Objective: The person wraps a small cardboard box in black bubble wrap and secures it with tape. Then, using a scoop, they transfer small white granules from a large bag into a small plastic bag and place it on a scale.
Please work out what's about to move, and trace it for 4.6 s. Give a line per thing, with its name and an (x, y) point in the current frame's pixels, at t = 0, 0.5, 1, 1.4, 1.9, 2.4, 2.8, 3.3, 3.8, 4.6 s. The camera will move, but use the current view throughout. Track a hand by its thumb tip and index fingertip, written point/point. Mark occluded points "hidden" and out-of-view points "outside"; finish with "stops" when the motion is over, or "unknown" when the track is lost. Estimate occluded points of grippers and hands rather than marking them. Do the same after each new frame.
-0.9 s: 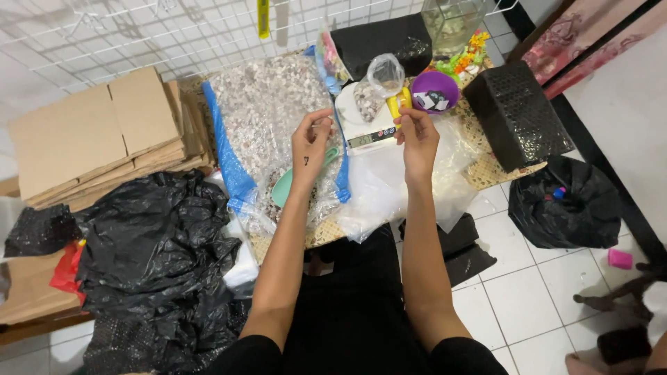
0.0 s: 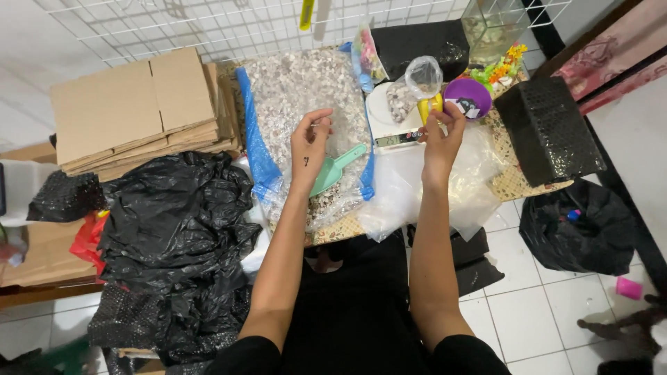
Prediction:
small clear plastic bag of granules: (415, 91) (416, 89) (335, 127) (257, 132) (270, 131) (265, 129) (268, 127) (264, 128) (270, 131) (292, 155)
mint green plastic scoop: (335, 170) (335, 170) (335, 170) (318, 176) (321, 161) (313, 133) (315, 132) (315, 133) (319, 130) (310, 145)
left hand: (325, 120)/(330, 111) (327, 126)/(333, 118) (346, 154)/(323, 120) (262, 137)/(272, 136) (268, 144)/(265, 128) (267, 142)/(267, 129) (270, 141)/(273, 142) (269, 142)/(271, 143) (270, 146)/(265, 129) (308, 159)/(297, 152)
right hand: (433, 117)/(450, 104) (407, 96)/(439, 80) (342, 127)/(334, 121) (327, 163)/(325, 153) (337, 148)/(334, 147) (328, 122)/(330, 119) (328, 122)/(332, 118) (335, 122)/(334, 119) (344, 122)/(343, 115) (298, 170)/(297, 154)

